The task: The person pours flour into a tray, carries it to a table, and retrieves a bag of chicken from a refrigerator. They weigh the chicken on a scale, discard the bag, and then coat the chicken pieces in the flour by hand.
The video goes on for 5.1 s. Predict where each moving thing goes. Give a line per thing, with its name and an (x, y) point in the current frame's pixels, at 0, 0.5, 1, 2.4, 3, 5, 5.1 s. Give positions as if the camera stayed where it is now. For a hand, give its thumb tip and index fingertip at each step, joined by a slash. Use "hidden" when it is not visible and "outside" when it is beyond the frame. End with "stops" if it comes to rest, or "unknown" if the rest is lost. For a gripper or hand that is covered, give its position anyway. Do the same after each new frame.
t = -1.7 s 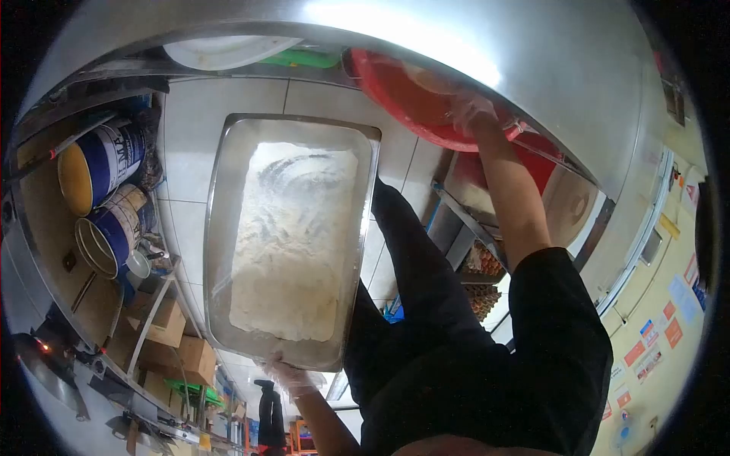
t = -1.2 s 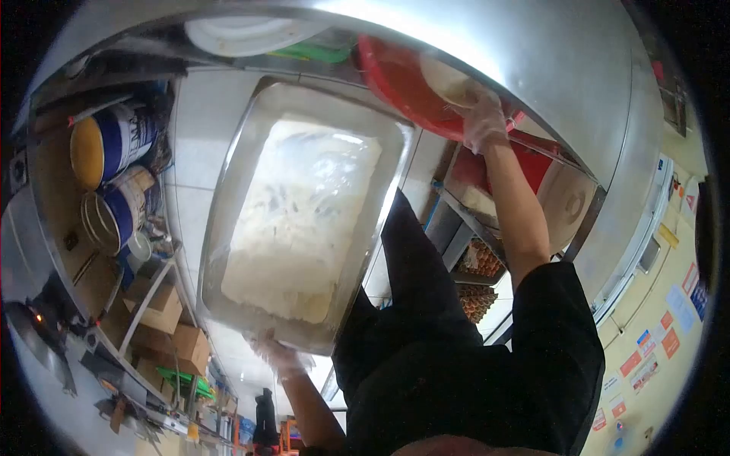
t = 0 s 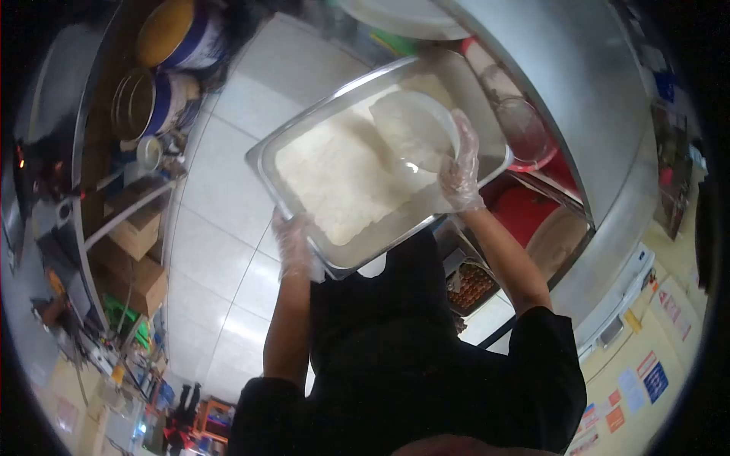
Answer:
steel tray of flour: (371, 165) (372, 157) (373, 163) (366, 170) (390, 164) (382, 172) (375, 173)
translucent plastic scoop bowl: (415, 131) (504, 100) hidden (469, 101) hidden (509, 130) (509, 123)
left hand: (309, 217)/(293, 194) (306, 237)/(277, 218) (315, 242)/(284, 234) (298, 267)/(282, 258) (316, 250)/(279, 228) (305, 225)/(287, 198) (300, 232)/(278, 206)
right hand: (445, 153)/(444, 126) (517, 118)/(520, 109) (475, 94)/(478, 88) (488, 99)/(490, 89) (509, 130)/(512, 116) (506, 165)/(508, 152) (509, 144)/(510, 132)

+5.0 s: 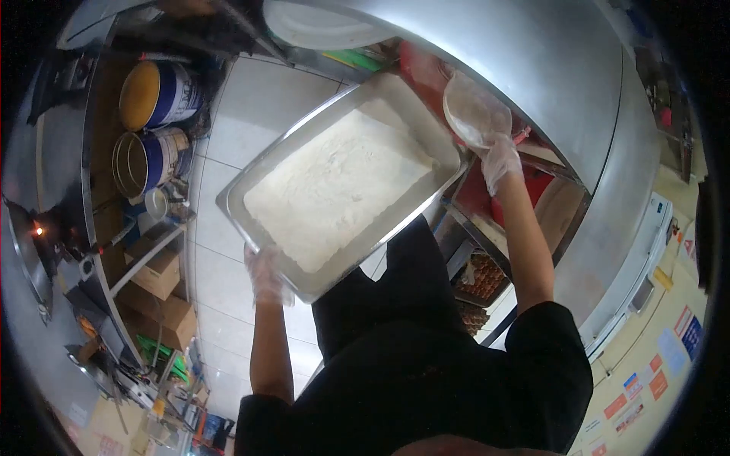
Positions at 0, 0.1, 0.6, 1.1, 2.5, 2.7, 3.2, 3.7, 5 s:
steel tray of flour: (340, 188) (333, 192) (309, 211) (301, 226) (279, 232) (255, 252) (250, 357) (282, 411) (415, 438)
translucent plastic scoop bowl: (474, 112) (474, 104) (436, 80) (436, 80) hidden hidden hidden hidden hidden
round white bucket lid: (322, 25) (322, 25) (322, 25) (324, 22) (621, 189) stops
left hand: (277, 251)/(261, 230) (273, 258)/(254, 238) (259, 298)/(234, 280) (258, 323)/(238, 306) (234, 338)/(218, 324) (242, 368)/(234, 361) (285, 422)/(282, 419) (315, 445)/(322, 443) outside/(423, 452)
right hand: (480, 149)/(479, 134) (480, 126)/(477, 113) (389, 72)/(386, 72) (362, 43)/(369, 40) (342, 126)/(327, 115) (245, 166)/(229, 160) (181, 340)/(182, 330) (236, 424)/(233, 416) outside

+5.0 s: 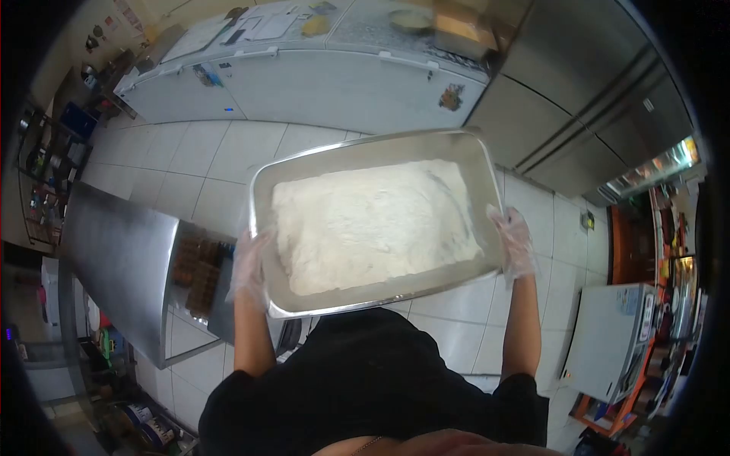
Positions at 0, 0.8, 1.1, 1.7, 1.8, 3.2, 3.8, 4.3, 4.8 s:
steel tray of flour: (374, 223) (337, 30) (340, 5) (361, 8) stops
left hand: (272, 236)/(266, 225) (278, 35)/(277, 46) outside/(307, 4) (349, 3)/(349, 6) (349, 4)/(350, 7) outside outside/(400, 3) outside outside
right hand: (489, 215)/(499, 220) outside outside outside outside outside (361, 20)/(365, 25) (335, 8)/(339, 12) (339, 0)/outside

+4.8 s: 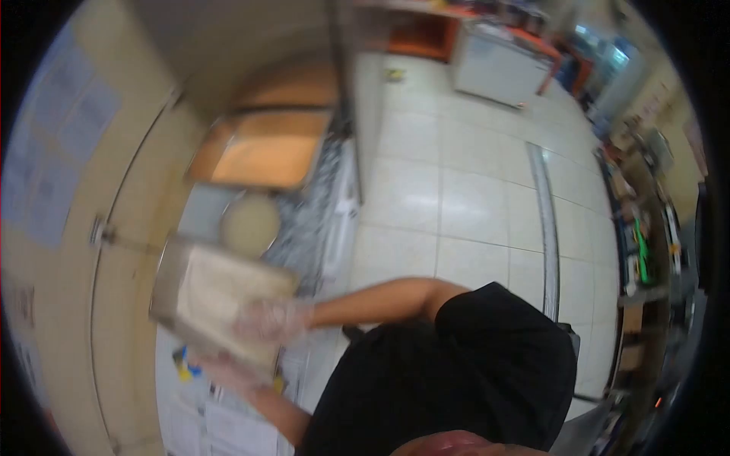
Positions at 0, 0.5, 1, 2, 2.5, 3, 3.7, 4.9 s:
left hand: (211, 351)/(199, 348) (204, 331)/(206, 319) (182, 350)/(179, 335) (432, 120)/(425, 122) (405, 135)/(400, 140) (425, 58)/(419, 62) (396, 19)/(389, 27) outside
right hand: (258, 340)/(233, 330) (212, 328)/(197, 316) (194, 314)/(193, 304) (470, 142)/(467, 146) (498, 179)/(501, 186) (486, 106)/(485, 108) (471, 65)/(472, 68) outside

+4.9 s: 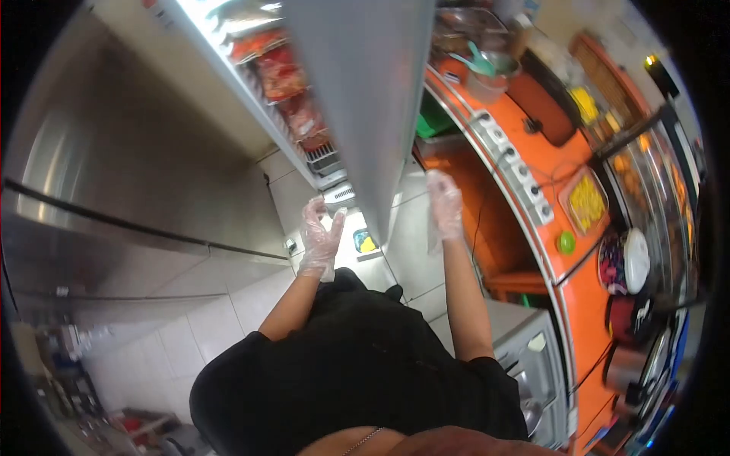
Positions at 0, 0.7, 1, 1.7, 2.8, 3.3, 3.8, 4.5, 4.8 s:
glass refrigerator door: (365, 97) (487, 79) (488, 133) stops
plastic bag of marinated chicken: (260, 46) (260, 46) (260, 46) (264, 41) (271, 58) (332, 62) (324, 93) (382, 275) (384, 407)
left hand: (340, 213)/(316, 198) (242, 52)/(238, 49) (252, 31)/(244, 21) (249, 18)/(236, 9) (256, 27)/(247, 18) (250, 47)/(243, 44) (317, 96)/(323, 92) (372, 281)/(389, 266) (390, 390)/(396, 390)
right hand: (431, 187)/(433, 184) (492, 218)/(503, 220) (394, 176)/(394, 176) (264, 49)/(273, 43) (285, 75)/(278, 54) (340, 69)/(341, 66) (338, 117)/(339, 112) (368, 289)/(393, 286) (369, 429)/(392, 431)

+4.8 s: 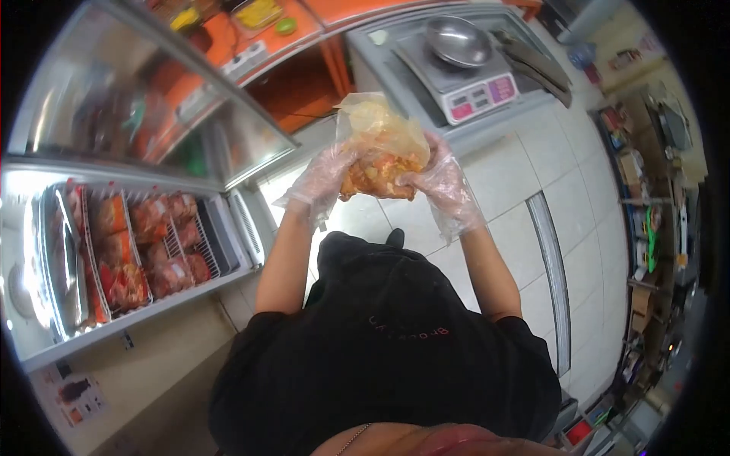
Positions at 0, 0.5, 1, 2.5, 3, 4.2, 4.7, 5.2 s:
plastic bag of marinated chicken: (379, 150) (453, 98) (431, 5) outside outside outside outside outside
left hand: (358, 148)/(368, 146) (429, 97)/(423, 105) (401, 8)/(404, 18) outside outside outside outside outside
right hand: (407, 162)/(415, 138) (480, 105)/(495, 89) outside outside outside outside (506, 13)/(488, 6) (493, 7)/(478, 2)

